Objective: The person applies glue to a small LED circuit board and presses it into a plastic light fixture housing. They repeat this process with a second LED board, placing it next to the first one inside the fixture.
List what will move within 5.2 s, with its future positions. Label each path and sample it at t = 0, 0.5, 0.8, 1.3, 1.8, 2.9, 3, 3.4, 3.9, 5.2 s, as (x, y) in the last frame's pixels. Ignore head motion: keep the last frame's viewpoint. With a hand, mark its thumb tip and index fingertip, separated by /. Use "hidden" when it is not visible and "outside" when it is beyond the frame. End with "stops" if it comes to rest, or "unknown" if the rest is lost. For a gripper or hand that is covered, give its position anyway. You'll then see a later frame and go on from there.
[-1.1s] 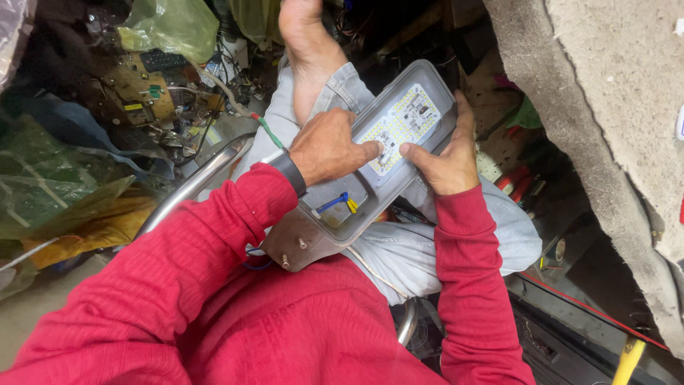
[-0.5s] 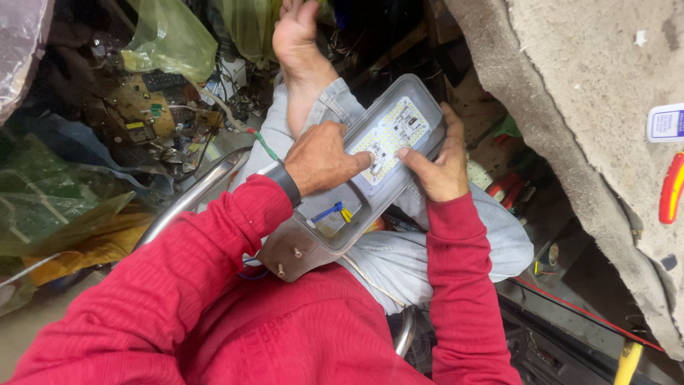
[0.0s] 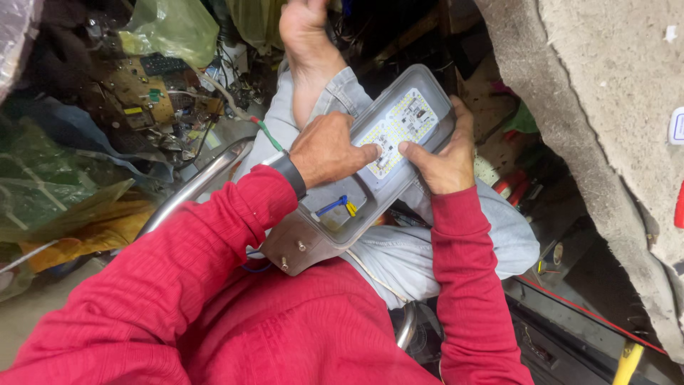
left hand: (375, 153)/(349, 142) (373, 154)/(347, 145) (374, 154)/(349, 145) (375, 154)/(347, 145) (376, 154)/(346, 145) (375, 146)/(348, 139) (373, 140)/(350, 143) (371, 141)/(349, 146) (367, 129)/(345, 145) (373, 137)/(350, 138)
right hand: (402, 145)/(448, 95) (403, 147)/(448, 97) (407, 145)/(448, 97) (432, 136)/(449, 99) (434, 133)/(450, 99) (450, 119)/(453, 98) (453, 119)/(452, 97) (451, 121)/(452, 98) (456, 116)/(452, 96) (436, 130)/(450, 95)

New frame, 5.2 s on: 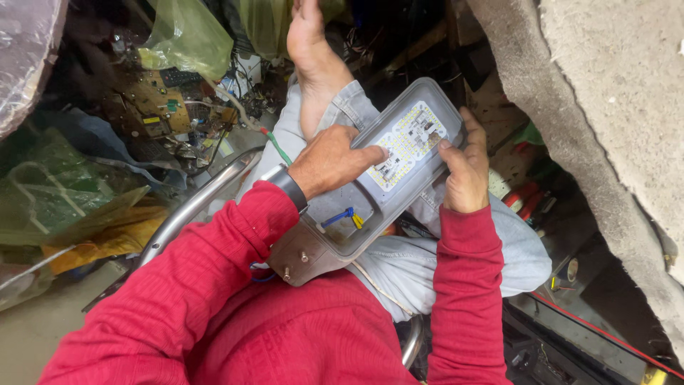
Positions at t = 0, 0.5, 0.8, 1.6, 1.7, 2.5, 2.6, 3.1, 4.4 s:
left hand: (381, 153)/(358, 152) (377, 126)/(356, 161) (382, 131)/(359, 170) (366, 153)/(356, 163) (367, 150)/(355, 157) (364, 164)/(360, 154) (362, 164)/(360, 156) (364, 158)/(359, 156) (373, 158)/(361, 154)
right hand: (445, 147)/(460, 111) (443, 146)/(462, 112) (448, 141)/(463, 113) (410, 174)/(472, 119) (404, 176)/(474, 118) (394, 188)/(475, 118) (395, 188)/(474, 119) (396, 186)/(470, 119) (415, 174)/(472, 116)

